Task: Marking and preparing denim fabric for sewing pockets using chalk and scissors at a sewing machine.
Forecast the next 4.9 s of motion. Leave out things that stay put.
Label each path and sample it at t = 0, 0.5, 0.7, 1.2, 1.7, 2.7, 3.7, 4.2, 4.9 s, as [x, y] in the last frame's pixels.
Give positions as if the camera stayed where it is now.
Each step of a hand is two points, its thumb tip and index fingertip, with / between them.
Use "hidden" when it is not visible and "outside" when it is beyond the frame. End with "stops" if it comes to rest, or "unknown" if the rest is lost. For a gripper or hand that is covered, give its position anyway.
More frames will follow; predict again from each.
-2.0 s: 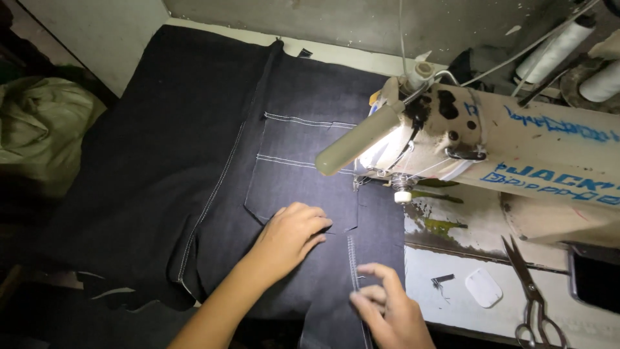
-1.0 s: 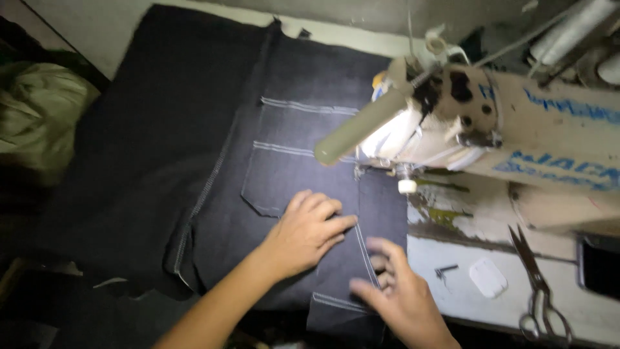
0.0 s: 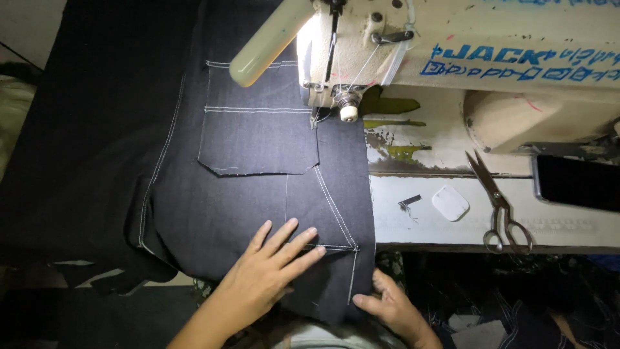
small angled denim pocket piece: [325, 242] [320, 242] [321, 241] [330, 243] [338, 243] [342, 256] [344, 255] [339, 252] [339, 260]
left hand: [281, 278]/[322, 250] [303, 255]/[308, 235] [302, 240]/[299, 241] [312, 234]/[313, 242] [325, 241]/[320, 242] [333, 254]/[352, 225] [334, 246]/[351, 223] [328, 241]/[351, 224] [326, 243]/[348, 227]
right hand: [354, 295]/[346, 267] [363, 278]/[345, 276] [363, 278]/[351, 283] [364, 276]/[355, 278] [368, 276]/[348, 271] [361, 323]/[369, 298] [371, 310]/[381, 326] [358, 290]/[371, 292] [380, 303]/[370, 276]

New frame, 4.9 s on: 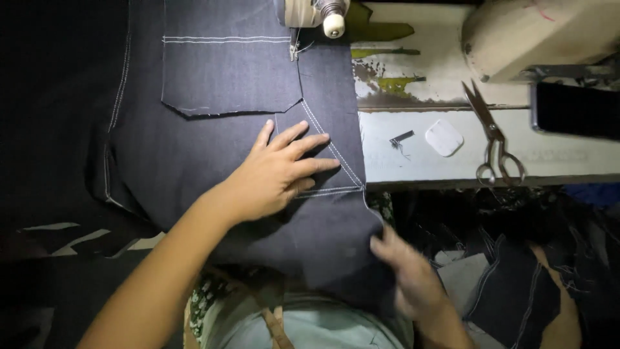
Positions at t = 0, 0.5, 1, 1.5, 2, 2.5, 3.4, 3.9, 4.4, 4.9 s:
small angled denim pocket piece: [327, 199] [322, 193] [319, 194] [320, 191] [319, 180] [323, 182] [323, 179] [323, 185] [322, 193] [331, 164]
large denim panel with patch pocket: [140, 87] [135, 84] [132, 74] stops
left hand: [313, 182]/[337, 163] [305, 184]/[334, 166] [288, 156]/[296, 141] [289, 122]/[274, 125] [291, 108]/[275, 118] [338, 160]/[338, 149] [340, 185]/[341, 138] [327, 195]/[346, 166] [339, 187]/[346, 164] [355, 180]/[347, 160]
right hand: [371, 241]/[360, 216] [368, 215]/[354, 190] [345, 249]/[334, 226] [354, 233]/[335, 222] [346, 237]/[341, 211] [368, 234]/[366, 219] [351, 236]/[364, 229] [349, 236]/[344, 232] [471, 187]/[474, 175] [502, 172]/[522, 174]

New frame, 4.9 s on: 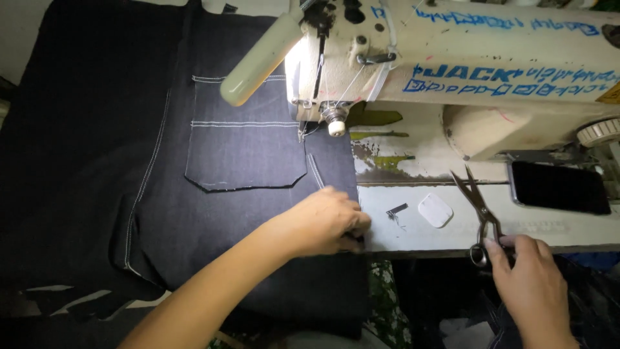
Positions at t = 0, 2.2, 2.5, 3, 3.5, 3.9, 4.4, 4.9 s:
small angled denim pocket piece: [334, 238] [341, 225] [343, 229] [342, 232] [327, 240] [329, 293] [311, 288] [328, 276]
metal tailor scissors: [485, 216] hidden [414, 295] [416, 289] [484, 197] stops
left hand: [356, 252]/[348, 235] [377, 270]/[395, 257] [377, 277]/[393, 262] [373, 282]/[387, 270] [284, 253]/[270, 207] [297, 299]/[299, 285] [304, 248]/[335, 214] [298, 196]/[296, 178]

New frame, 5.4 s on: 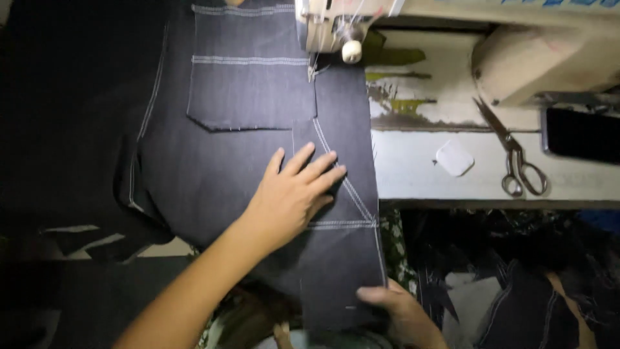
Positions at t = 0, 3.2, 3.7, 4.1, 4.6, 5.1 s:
small angled denim pocket piece: [337, 228] [333, 217] [332, 207] [334, 211] [336, 217] [341, 211]
left hand: [329, 198]/[343, 169] [313, 134]/[299, 127] [317, 116]/[313, 101] [348, 190]/[357, 173] [365, 194]/[359, 193] [360, 213]/[355, 172]

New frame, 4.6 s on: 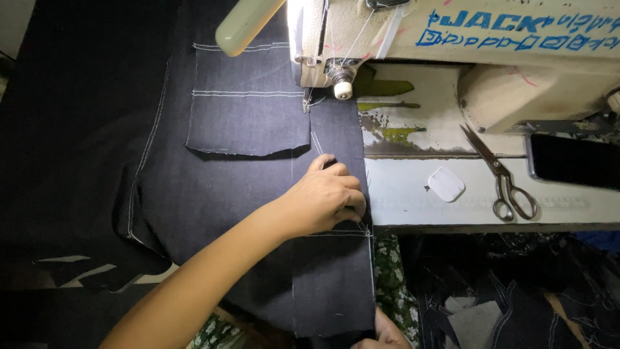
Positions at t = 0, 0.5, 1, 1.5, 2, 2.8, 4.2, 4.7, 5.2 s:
small angled denim pocket piece: [331, 240] [336, 236] [331, 238] [331, 244] [329, 248] [327, 230] [330, 227] [330, 238] [319, 228]
large denim panel with patch pocket: [165, 118] [166, 119] [167, 119] [167, 133] [168, 128] stops
left hand: [359, 218]/[353, 217] [354, 238]/[348, 197] [328, 253]/[344, 204] [321, 243]/[339, 204] [316, 236]/[337, 205] [303, 153]/[291, 159] [349, 213]/[353, 206] [344, 235]/[352, 196] [306, 218]/[309, 208]

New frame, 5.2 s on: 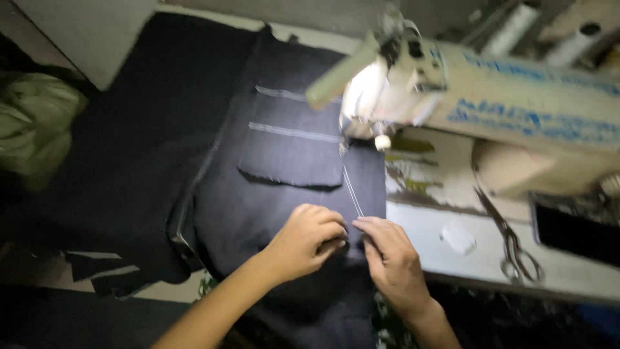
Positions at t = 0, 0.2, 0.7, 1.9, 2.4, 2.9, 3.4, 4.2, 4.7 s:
small angled denim pocket piece: [351, 252] [336, 237] [333, 226] [342, 216] [342, 223] [345, 224] [345, 225] [346, 229] [351, 226]
left hand: [338, 243]/[342, 235] [305, 195]/[327, 171] [324, 165]/[327, 166] [326, 155]/[328, 157] [328, 168]/[335, 167] [334, 176]/[332, 170] [314, 174]/[328, 167] [326, 169]/[341, 162] [344, 197]/[355, 172]
right hand: [368, 240]/[355, 225] [344, 215]/[340, 198] [335, 211]/[335, 191] [336, 176]/[341, 149] [355, 185]/[353, 175] [358, 181]/[351, 166] [375, 185]/[366, 177] [355, 204]/[355, 183] [375, 291]/[382, 293]

